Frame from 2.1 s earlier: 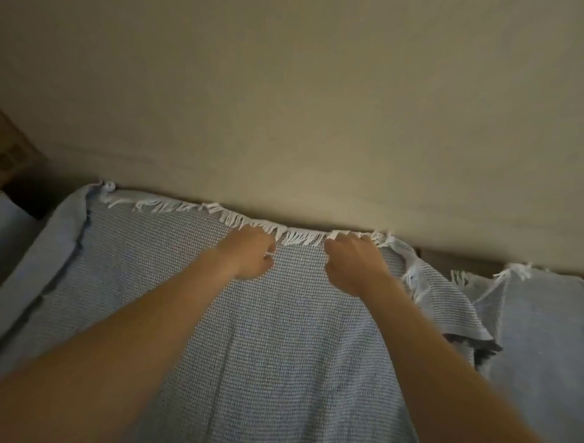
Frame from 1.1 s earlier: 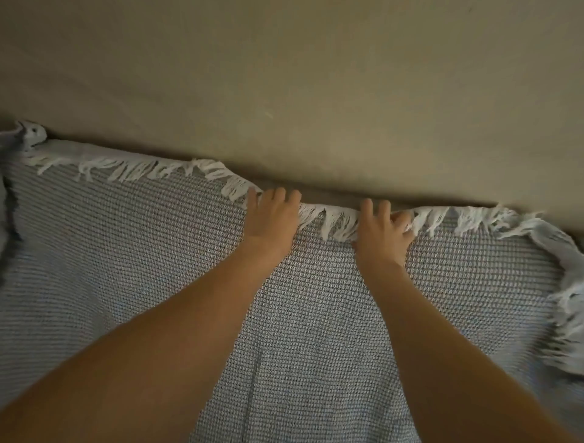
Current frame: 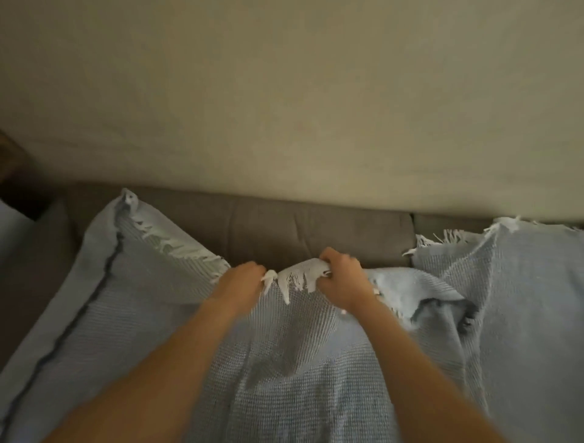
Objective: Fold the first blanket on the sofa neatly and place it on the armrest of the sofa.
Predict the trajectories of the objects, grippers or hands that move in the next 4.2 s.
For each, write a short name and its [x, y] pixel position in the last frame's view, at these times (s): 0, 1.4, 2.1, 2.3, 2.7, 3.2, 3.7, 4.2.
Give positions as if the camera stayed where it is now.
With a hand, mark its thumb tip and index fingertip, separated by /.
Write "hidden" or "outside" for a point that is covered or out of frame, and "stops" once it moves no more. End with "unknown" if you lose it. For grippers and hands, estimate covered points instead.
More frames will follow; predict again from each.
gray woven blanket with fringe: [269, 365] [253, 394] [252, 398] [253, 394] [254, 394] [249, 398] [238, 410] [256, 392]
left hand: [259, 279]/[257, 285] [158, 277]/[161, 262] [195, 294]/[217, 289] [167, 291]/[190, 265] [134, 292]/[147, 268] [201, 338]/[200, 323] [217, 363]/[221, 327] [175, 345]/[176, 361]
right hand: [323, 279]/[321, 270] [299, 332]/[289, 321] [240, 348]/[260, 367] [259, 370]/[275, 378] [296, 325]/[290, 350] [323, 314]/[315, 288] [246, 340]/[239, 348] [310, 278]/[314, 314]

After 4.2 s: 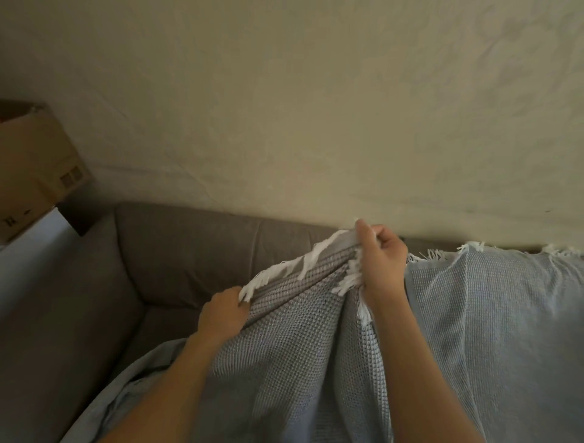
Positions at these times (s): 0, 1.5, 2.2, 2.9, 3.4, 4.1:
gray woven blanket with fringe: [283, 370] [278, 373] [280, 367] [276, 370] [283, 367] [284, 385]
left hand: [247, 296]/[246, 308] [300, 249]/[296, 262] [230, 264]/[241, 266] [282, 249]/[281, 260] [250, 259]/[273, 259] [300, 291]/[310, 272]
right hand: [358, 223]/[361, 240] [283, 276]/[286, 248] [361, 229]/[355, 254] [283, 265]/[281, 241] [321, 250]/[316, 261] [300, 279]/[302, 247]

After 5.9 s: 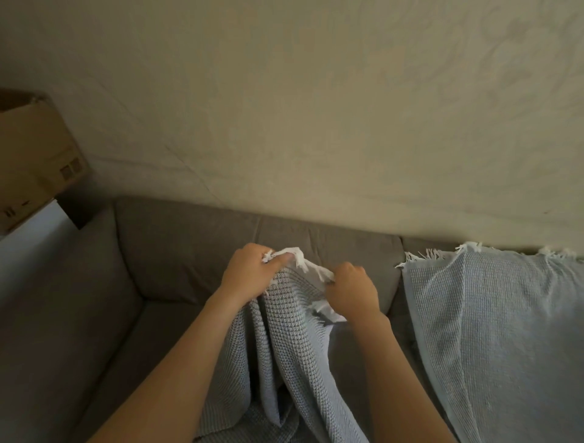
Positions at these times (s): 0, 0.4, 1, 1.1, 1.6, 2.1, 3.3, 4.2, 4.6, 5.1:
gray woven blanket with fringe: [278, 365] [293, 368] [278, 382] [277, 381] [280, 370] [283, 375] [271, 368] [272, 372] [271, 374] [271, 356]
left hand: [292, 255]/[266, 272] [269, 259]/[263, 259] [299, 272]/[302, 262] [296, 275]/[300, 264] [273, 265]/[291, 265] [298, 276]/[305, 262] [269, 268]/[247, 248] [279, 280]/[294, 273] [291, 273]/[296, 268] [277, 228]/[286, 225]
right hand: [337, 283]/[342, 289] [329, 267]/[319, 259] [296, 280]/[283, 264] [297, 277]/[292, 284] [316, 266]/[319, 279] [313, 279]/[317, 246] [304, 262]/[316, 279] [283, 270]/[283, 275] [292, 273]/[293, 269] [293, 259]/[308, 250]

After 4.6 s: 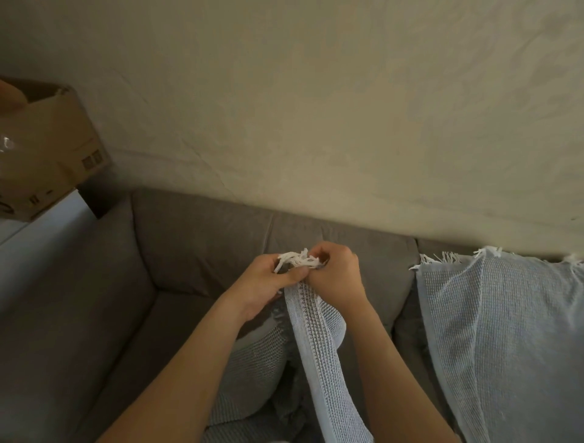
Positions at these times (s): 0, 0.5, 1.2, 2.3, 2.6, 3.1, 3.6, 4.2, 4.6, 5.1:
gray woven blanket with fringe: [283, 370] [284, 352] [298, 267] [295, 293] [289, 298] [297, 299] [312, 301] [302, 306] [283, 306] [288, 282]
left hand: [306, 270]/[311, 266] [293, 224]/[302, 222] [286, 72]/[298, 70] [285, 123]/[292, 122] [272, 132]/[276, 128] [245, 185]/[224, 170] [324, 235]/[301, 232] [316, 213]/[309, 228] [315, 214]/[291, 220] [261, 148]/[263, 159]
right hand: [306, 270]/[309, 266] [308, 256]/[324, 247] [352, 175]/[341, 160] [319, 235]/[323, 247] [324, 253]/[327, 266] [369, 234]/[362, 209] [339, 192]/[343, 218] [329, 199]/[335, 222] [321, 220]/[319, 199] [328, 251]/[328, 255]

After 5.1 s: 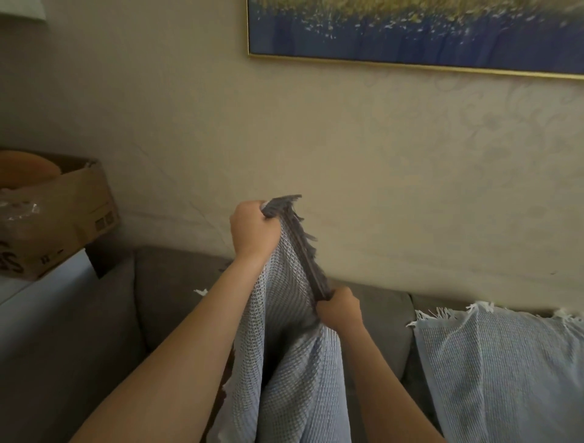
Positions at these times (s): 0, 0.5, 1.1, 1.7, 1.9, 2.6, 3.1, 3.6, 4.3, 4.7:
gray woven blanket with fringe: [287, 338] [298, 313] [274, 336] [270, 358] [272, 358] [268, 351] [272, 342] [265, 346] [257, 363] [261, 353]
left hand: [265, 218]/[267, 227] [228, 198]/[237, 199] [253, 204]/[266, 201] [261, 249]/[282, 235] [265, 249]/[284, 239] [258, 247]/[272, 234] [237, 239]/[250, 229] [244, 232]/[247, 243] [269, 238]/[258, 258] [248, 233]/[244, 254]
right hand: [324, 307]/[324, 311] [360, 240]/[355, 220] [302, 309]/[286, 300] [291, 291]/[286, 294] [298, 303]/[285, 295] [296, 289]/[293, 303] [288, 289]/[303, 297] [279, 310]/[291, 318] [262, 306]/[273, 308] [272, 310]/[281, 326]

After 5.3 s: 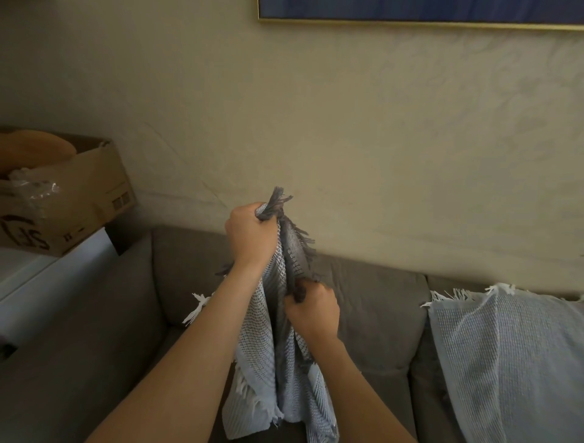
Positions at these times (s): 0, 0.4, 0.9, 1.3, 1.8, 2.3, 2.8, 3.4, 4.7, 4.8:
gray woven blanket with fringe: [274, 329] [277, 326] [286, 323] [285, 325] [285, 325] [282, 324] [284, 323] [297, 332] [280, 308] [283, 295]
left hand: [271, 210]/[261, 231] [252, 210]/[255, 227] [246, 221]/[257, 228] [253, 224]/[264, 226] [267, 211]/[281, 213] [276, 209]/[283, 212] [261, 220]/[274, 221] [299, 248]/[293, 249] [259, 194]/[261, 200] [245, 182]/[244, 184]
right hand: [291, 299]/[296, 306] [306, 305]/[315, 313] [311, 293]/[328, 301] [322, 297]/[338, 301] [314, 293]/[321, 301] [300, 286]/[298, 286] [324, 284]/[326, 290] [331, 256]/[329, 256] [316, 261]/[326, 266] [328, 233]/[325, 239]

